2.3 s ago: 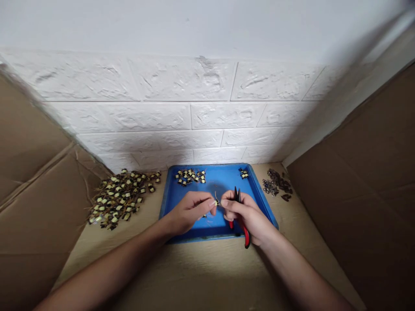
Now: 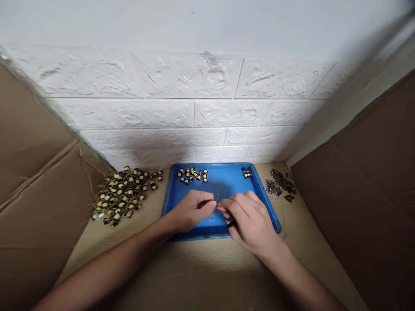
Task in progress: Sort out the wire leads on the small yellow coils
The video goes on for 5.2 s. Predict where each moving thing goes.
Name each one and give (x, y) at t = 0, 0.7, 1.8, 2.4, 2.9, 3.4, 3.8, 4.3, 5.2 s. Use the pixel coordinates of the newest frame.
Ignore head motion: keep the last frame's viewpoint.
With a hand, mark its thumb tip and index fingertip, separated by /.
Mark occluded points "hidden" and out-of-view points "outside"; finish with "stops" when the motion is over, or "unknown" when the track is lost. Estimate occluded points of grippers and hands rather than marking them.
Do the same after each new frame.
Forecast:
red-handled pliers: (231, 221) (245, 213) (242, 213) (239, 209) (237, 220) (245, 212) (244, 214) stops
left hand: (218, 203)/(202, 211) (219, 202)/(213, 217) (215, 197)/(213, 210) (217, 201)/(213, 215) (220, 206)/(205, 214) (219, 202)/(214, 216) (220, 203)/(214, 218) (220, 205)/(213, 219) (221, 214)/(205, 220)
right hand: (234, 214)/(220, 209) (221, 202)/(222, 208) (227, 207)/(225, 210) (222, 203)/(224, 212) (236, 218)/(224, 212) (224, 201)/(224, 203) (223, 205)/(225, 207) (222, 207)/(226, 209) (219, 207)/(224, 214)

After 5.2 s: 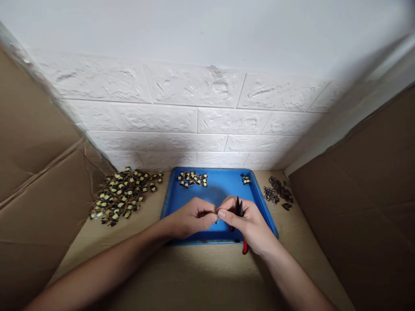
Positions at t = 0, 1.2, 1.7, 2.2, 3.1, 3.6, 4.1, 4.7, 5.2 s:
red-handled pliers: (240, 220) (244, 211) (276, 200) (263, 203) (240, 209) (245, 215) (243, 214) (248, 208) (245, 212)
small yellow coil with wire leads: (216, 217) (217, 208) (209, 201) (216, 200) (216, 202) (217, 203) (215, 203) (220, 202) (219, 210)
left hand: (220, 219)/(204, 224) (220, 208)/(216, 219) (211, 201)/(205, 213) (216, 201)/(223, 204) (218, 203)/(211, 214) (218, 205)/(213, 216) (216, 204)/(211, 214) (217, 203)/(223, 197) (219, 209)/(215, 217)
right hand: (218, 212)/(222, 219) (224, 210)/(222, 212) (256, 187)/(256, 189) unknown

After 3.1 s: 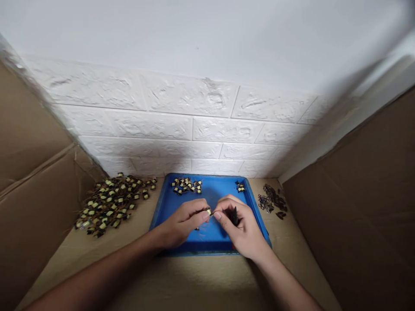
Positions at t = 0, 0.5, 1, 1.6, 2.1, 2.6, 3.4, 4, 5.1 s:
red-handled pliers: (233, 219) (238, 225) (236, 224) (241, 218) (238, 222) (239, 215) (237, 220) (243, 222) (230, 209)
small yellow coil with wire leads: (209, 212) (210, 213) (209, 212) (213, 211) (212, 220) (209, 202) (212, 209) (212, 206) (204, 198)
left hand: (211, 212)/(203, 225) (211, 214)/(206, 226) (209, 213)/(204, 224) (210, 213)/(217, 206) (212, 219)/(208, 228) (207, 207)/(212, 202) (216, 215)/(213, 210) (217, 214)/(215, 209) (211, 204)/(205, 198)
right hand: (217, 210)/(217, 216) (219, 219)/(213, 219) (227, 217)/(223, 218) (221, 214)/(218, 215) (220, 220)/(217, 222) (235, 204)/(227, 191) (220, 211)/(219, 217) (227, 208)/(226, 211) (223, 211)/(217, 201)

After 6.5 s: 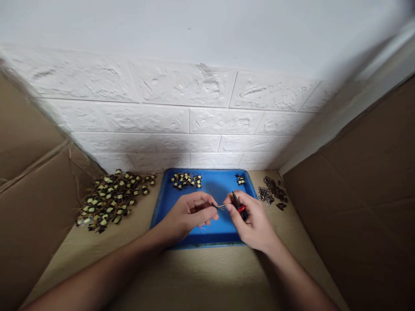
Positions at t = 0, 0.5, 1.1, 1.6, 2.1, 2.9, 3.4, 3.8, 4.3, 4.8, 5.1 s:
red-handled pliers: (241, 210) (237, 211) (237, 206) (240, 200) (229, 208) (226, 208) (236, 196) (236, 197) (231, 210) stops
small yellow coil with wire leads: (213, 206) (210, 198) (216, 206) (212, 200) (208, 197) (211, 200) (214, 215) (211, 201) (208, 204) stops
left hand: (218, 209)/(214, 208) (214, 203)/(210, 199) (218, 214)/(221, 206) (214, 206)/(212, 201) (213, 202)/(208, 196) (215, 206)/(211, 201) (212, 215)/(211, 211) (212, 205)/(214, 201) (210, 205)/(212, 204) (210, 204)/(211, 200) (210, 203)/(208, 201)
right hand: (228, 207)/(227, 210) (227, 206)/(225, 206) (223, 209)/(226, 214) (229, 201)/(228, 202) (220, 207)/(212, 201) (222, 209)/(214, 211) (233, 195)/(223, 202) (229, 200)/(226, 189) (224, 212)/(220, 211) (223, 214)/(219, 205) (223, 213)/(218, 204)

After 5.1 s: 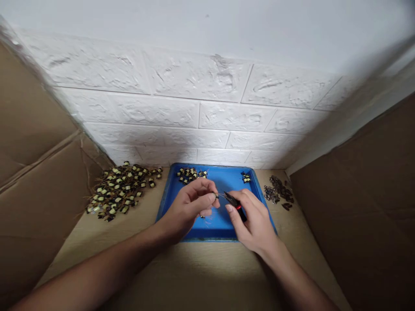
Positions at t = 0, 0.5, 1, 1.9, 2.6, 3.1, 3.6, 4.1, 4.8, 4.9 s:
red-handled pliers: (237, 206) (236, 205) (235, 208) (239, 204) (244, 206) (222, 220) (224, 213) (223, 213) (230, 207) (231, 209)
small yellow coil with wire leads: (215, 196) (215, 195) (218, 200) (219, 194) (220, 199) (237, 182) (242, 183) stops
left hand: (217, 197)/(215, 195) (217, 195)/(214, 192) (222, 201)/(219, 197) (217, 199)/(221, 190) (223, 206)/(223, 200) (235, 184)/(233, 183) (199, 156)/(201, 155) (203, 181)/(202, 181) (202, 218)/(208, 216) (208, 215)/(210, 215)
right hand: (229, 208)/(225, 199) (228, 207)/(224, 197) (226, 208)/(222, 201) (229, 204)/(230, 205) (231, 206)/(232, 203) (223, 225)/(214, 218) (219, 216)/(216, 209) (220, 211)/(214, 209) (223, 207)/(219, 201) (222, 207)/(217, 203)

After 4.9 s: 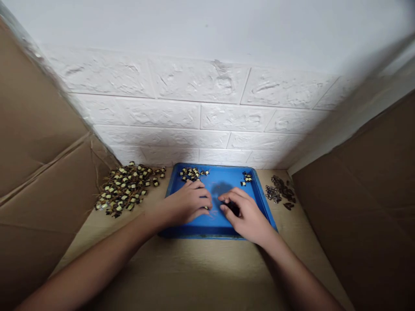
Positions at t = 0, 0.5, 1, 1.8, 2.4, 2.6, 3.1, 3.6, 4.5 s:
red-handled pliers: (232, 207) (240, 219) stops
small yellow coil with wire leads: (206, 208) (216, 201) (219, 201) (221, 203) (221, 201) (221, 202) (222, 202) (222, 203) (230, 192)
left hand: (209, 213)/(212, 213) (217, 207)/(220, 198) (220, 200)/(219, 204) (221, 205)/(217, 218) (222, 202)/(221, 215) (222, 202)/(222, 214) (223, 203)/(223, 215) (223, 205)/(225, 216) (204, 191)/(202, 170)
right hand: (223, 206)/(219, 202) (221, 203)/(219, 202) (224, 201)/(224, 205) (224, 201)/(225, 208) (228, 201)/(227, 205) (228, 198)/(227, 202) (225, 200)/(225, 204) (226, 201)/(226, 204) (237, 187)/(237, 194)

